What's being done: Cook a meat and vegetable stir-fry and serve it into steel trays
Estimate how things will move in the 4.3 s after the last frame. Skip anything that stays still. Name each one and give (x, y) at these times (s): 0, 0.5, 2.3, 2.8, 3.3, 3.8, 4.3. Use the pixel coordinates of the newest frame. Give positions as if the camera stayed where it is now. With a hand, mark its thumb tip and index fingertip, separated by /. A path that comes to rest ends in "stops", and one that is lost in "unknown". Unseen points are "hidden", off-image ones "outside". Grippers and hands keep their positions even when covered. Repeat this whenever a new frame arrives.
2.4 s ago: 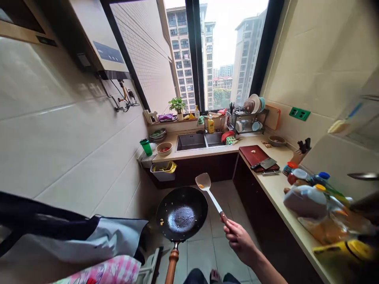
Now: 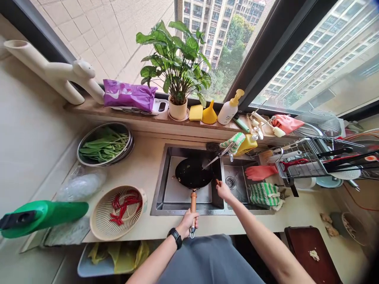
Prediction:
black wok with wooden handle: (194, 173) (198, 174) (204, 175) (204, 172) (201, 170) stops
metal spatula with wooden handle: (216, 181) hidden hidden (216, 187) (216, 188) (216, 189) hidden
left hand: (202, 211)/(196, 211) (195, 220)/(193, 212) (184, 218)/(186, 212) (187, 217)/(188, 211) stops
right hand: (215, 185)/(217, 185) (204, 164)/(205, 164) (218, 202)/(216, 201) (213, 183)/(213, 184) (201, 178)/(201, 178) (229, 202)/(220, 193) (212, 192)/(209, 188)

